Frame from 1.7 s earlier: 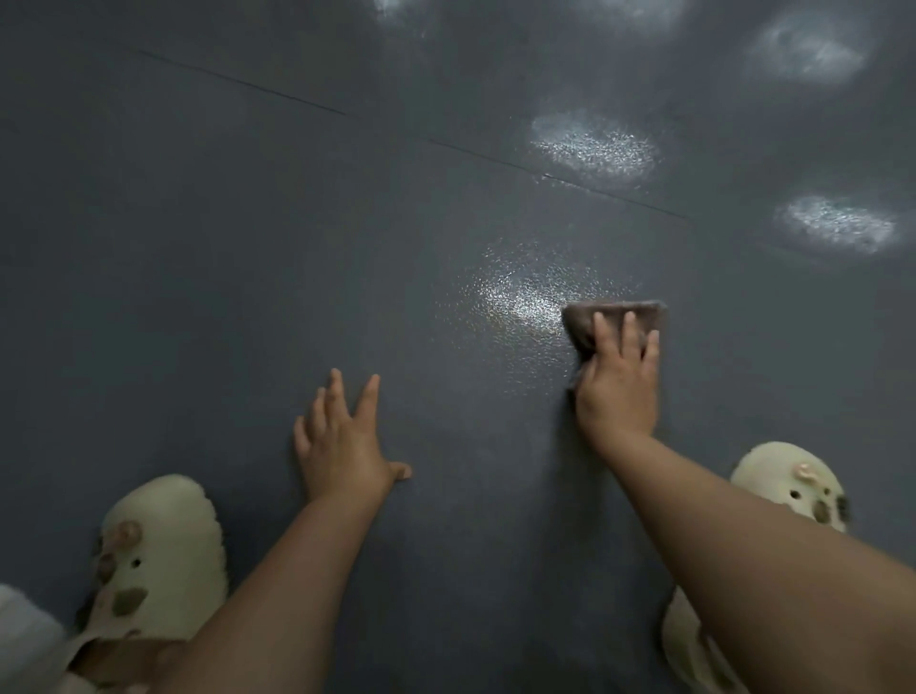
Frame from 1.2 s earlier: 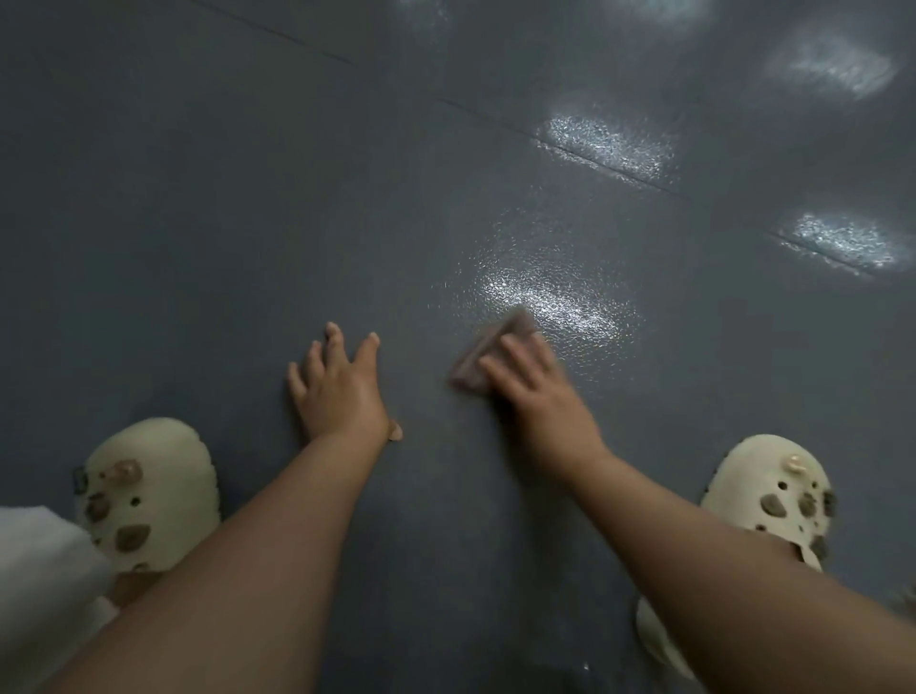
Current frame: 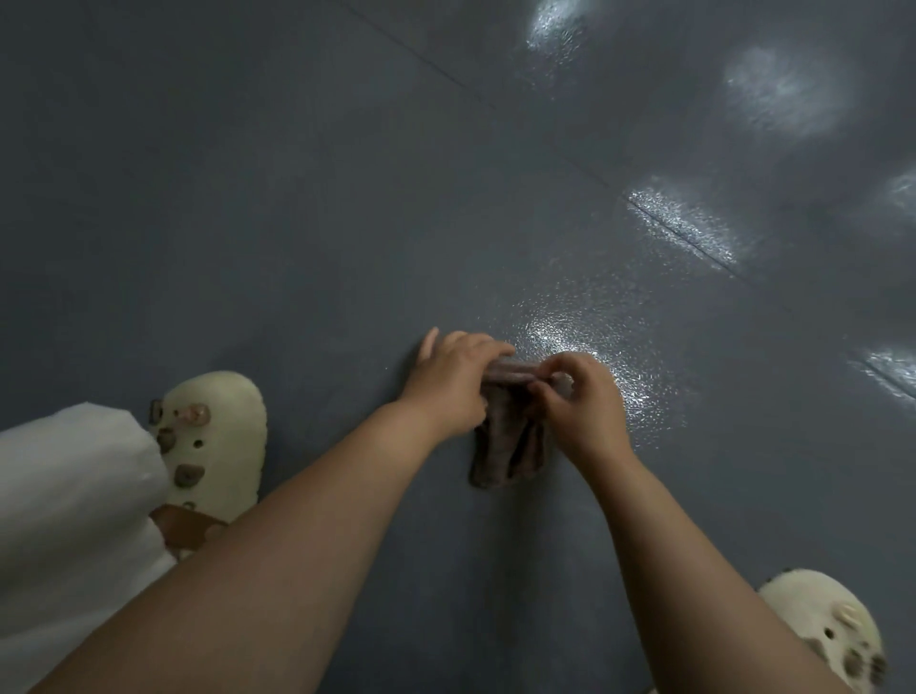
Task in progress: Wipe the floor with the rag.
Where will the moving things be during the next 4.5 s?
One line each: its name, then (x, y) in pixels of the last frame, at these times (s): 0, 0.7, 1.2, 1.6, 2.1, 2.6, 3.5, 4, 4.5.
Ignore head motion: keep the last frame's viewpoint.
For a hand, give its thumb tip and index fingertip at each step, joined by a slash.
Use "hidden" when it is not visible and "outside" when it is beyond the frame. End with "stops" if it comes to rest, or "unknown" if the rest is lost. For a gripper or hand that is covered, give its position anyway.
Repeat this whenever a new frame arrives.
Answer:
brown cloth rag: (510, 419) (571, 325) (566, 348) (565, 338) (527, 344) (524, 351) (247, 280) (427, 376) (287, 321)
left hand: (486, 393)/(514, 340) (541, 299)/(530, 306) (540, 303)/(536, 313) (522, 278)/(537, 274) (462, 371)/(480, 367) (555, 375)/(559, 308) (284, 271)/(243, 243) (467, 398)/(450, 362) (325, 319)/(283, 281)
right hand: (535, 384)/(535, 380) (666, 282)/(685, 282) (567, 379)/(577, 357) (606, 347)/(589, 319) (556, 412)/(529, 393) (591, 394)/(600, 357) (482, 378)/(511, 337) (494, 376)/(510, 336) (500, 377)/(515, 340)

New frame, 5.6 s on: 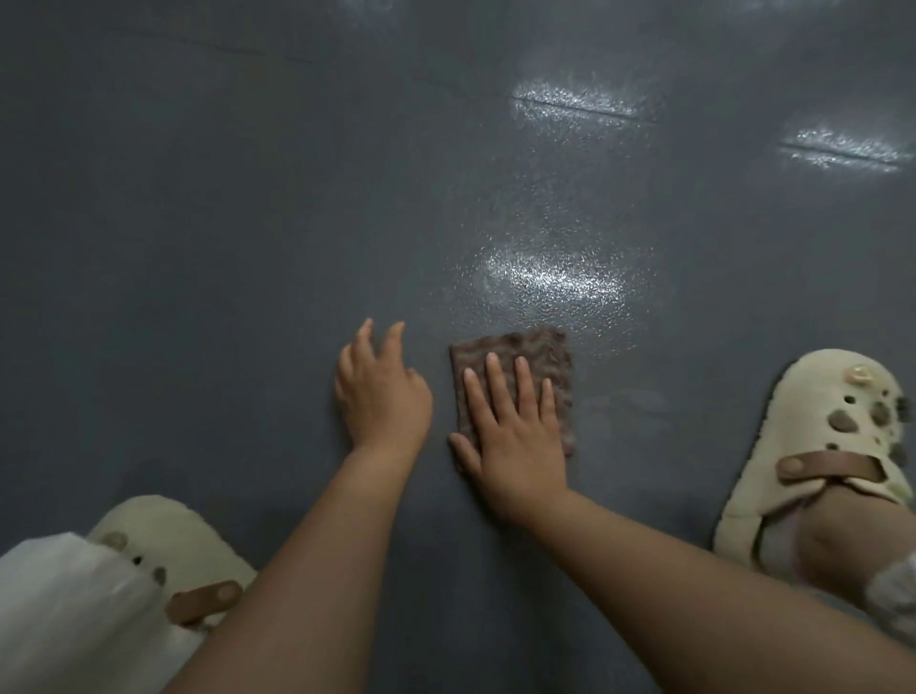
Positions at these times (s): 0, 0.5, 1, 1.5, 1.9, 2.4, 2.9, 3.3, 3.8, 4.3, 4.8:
brown cloth rag: (512, 395) (514, 289) (587, 338) (458, 287) (453, 175) (661, 204) (562, 399) (668, 371) (755, 428) (817, 499) (709, 385)
left hand: (401, 367)/(391, 317) (472, 390)/(451, 338) (469, 362)/(439, 301) (414, 307)/(387, 260) (458, 313)/(393, 258) (499, 351)/(456, 280) (488, 406)/(469, 315) (484, 409)/(466, 319) (630, 527)/(640, 404) (705, 545)/(731, 408) (637, 459)/(627, 368)
right hand: (453, 433)/(473, 374) (474, 312)/(466, 256) (528, 337)/(543, 289) (427, 327)/(410, 301) (414, 199)/(395, 152) (616, 207)/(636, 160) (505, 418)/(520, 365) (623, 383)/(631, 332) (727, 498)/(726, 424) (865, 587)/(875, 484) (713, 415)/(712, 352)

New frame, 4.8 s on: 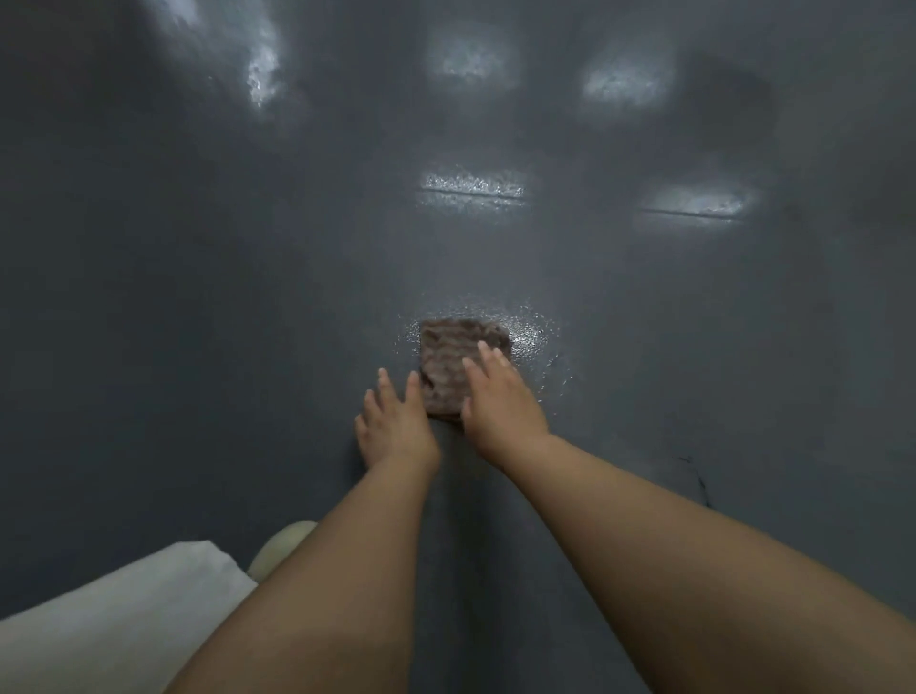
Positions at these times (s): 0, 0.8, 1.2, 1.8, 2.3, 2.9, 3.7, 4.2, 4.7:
brown cloth rag: (462, 368) (644, 376) (573, 382) (587, 273) (694, 334) (520, 423) (648, 498) (722, 429) (748, 523)
left hand: (423, 438)/(407, 365) (513, 432)/(496, 345) (528, 412)/(518, 323) (547, 416)/(531, 326) (555, 416)/(536, 324) (478, 408)/(472, 363) (598, 511)/(603, 444) (659, 524)/(676, 440) (668, 538)/(674, 448)
right hand: (465, 390)/(464, 343) (606, 392)/(623, 354) (532, 399)/(533, 380) (548, 278)/(554, 243) (661, 333)/(682, 302) (487, 464)/(478, 421) (607, 525)/(617, 483) (689, 442)/(705, 400) (701, 536)/(710, 500)

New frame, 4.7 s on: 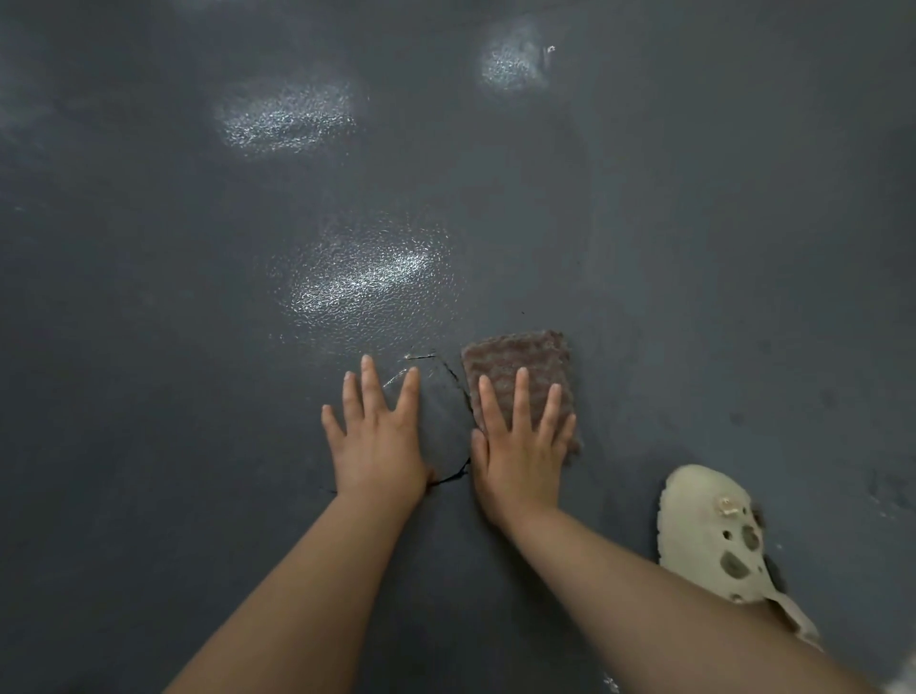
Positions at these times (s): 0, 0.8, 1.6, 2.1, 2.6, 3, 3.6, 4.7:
brown cloth rag: (521, 396) (443, 228) (570, 406) (563, 259) (650, 359) (494, 406) (580, 452) (391, 436)
left hand: (433, 457)/(406, 356) (428, 454)/(403, 355) (429, 452)/(404, 356) (432, 457)/(405, 355) (436, 456)/(405, 355) (431, 479)/(401, 383) (384, 587)/(340, 477) (372, 594)/(297, 489)
right hand: (474, 435)/(484, 388) (411, 239)/(405, 197) (521, 394)/(550, 367) (528, 258)/(538, 222) (607, 351)/(642, 323) (462, 447)/(461, 406) (522, 461)/(548, 424) (347, 491)/(340, 433)

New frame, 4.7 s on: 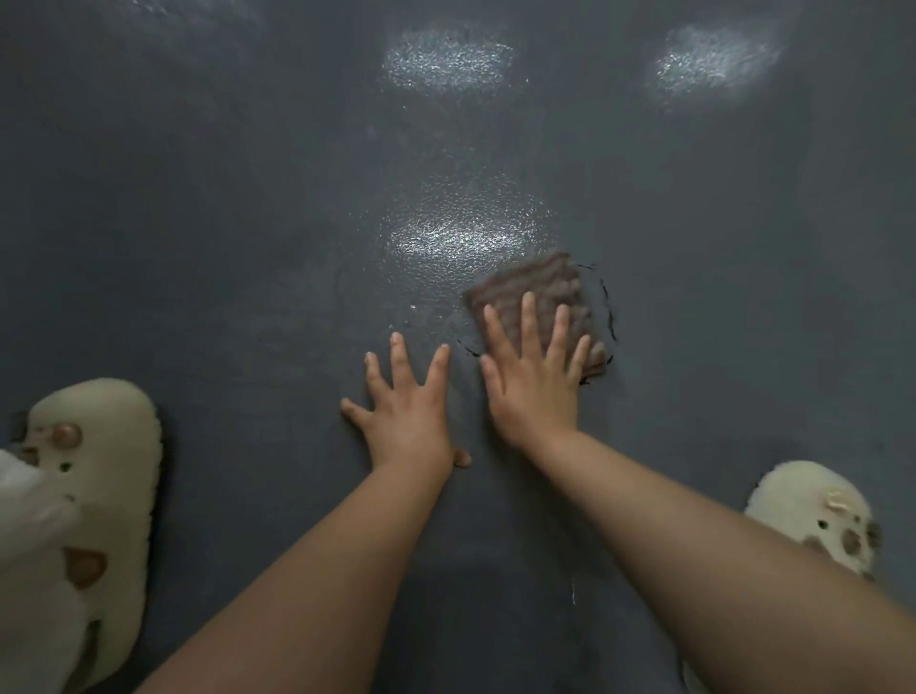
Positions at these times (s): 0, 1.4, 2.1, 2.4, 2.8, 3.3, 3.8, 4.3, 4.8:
brown cloth rag: (535, 322) (392, 315) (538, 149) (353, 144) (343, 181) (450, 244) (212, 308) (287, 151) (243, 234)
left hand: (471, 450)/(439, 335) (310, 369)/(249, 267) (311, 366)/(254, 268) (311, 367)/(253, 269) (309, 368)/(250, 267) (232, 386)/(177, 290) (196, 397)/(93, 317) stops
right hand: (480, 354)/(488, 304) (341, 346)/(348, 296) (477, 128)/(520, 106) (288, 158)/(309, 108) (325, 211)/(320, 169) (394, 252)/(428, 214) (205, 363)/(215, 342) (233, 169)/(262, 125) (241, 275)/(233, 228)

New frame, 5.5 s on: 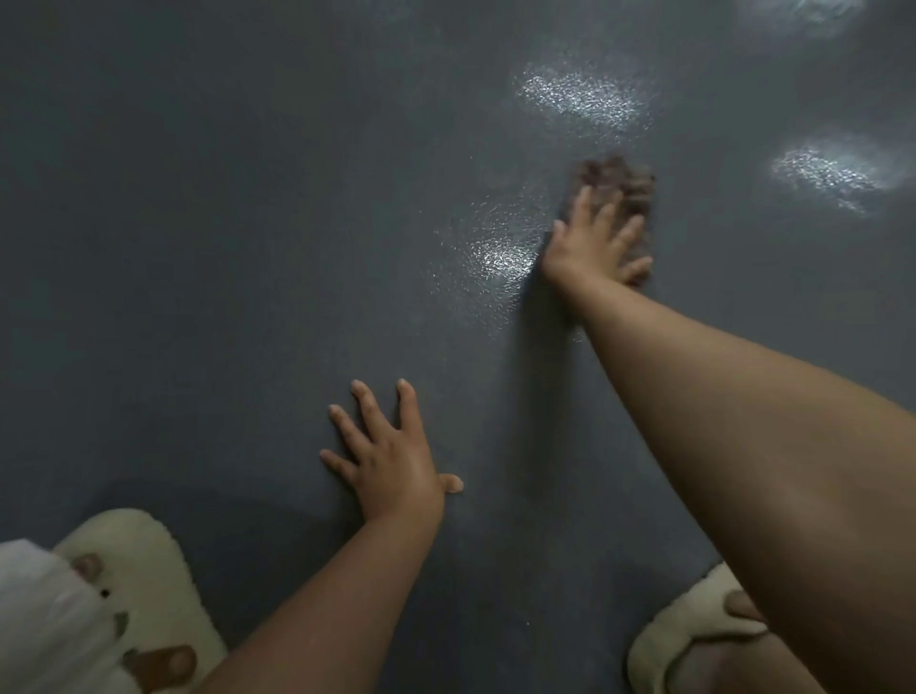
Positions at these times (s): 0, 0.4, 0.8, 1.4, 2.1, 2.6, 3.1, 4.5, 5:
brown cloth rag: (611, 222) (420, 260) (527, 225) (372, 382) (274, 305) (258, 302) (98, 315) (168, 392) (355, 385)
left hand: (461, 471)/(395, 374) (460, 470)/(396, 371) (458, 469)/(396, 372) (332, 453)/(242, 402) (325, 444)/(255, 401) (322, 306)/(249, 273) (161, 280)/(47, 274) (235, 365)/(165, 345) (388, 420)/(384, 362)
right hand: (555, 222)/(586, 185) (436, 292)/(400, 254) (507, 269)/(500, 210) (394, 446)/(373, 410) (247, 357)/(215, 303) (328, 290)/(318, 247) (335, 306)/(340, 251) (405, 312)/(414, 289) (431, 385)/(450, 351)

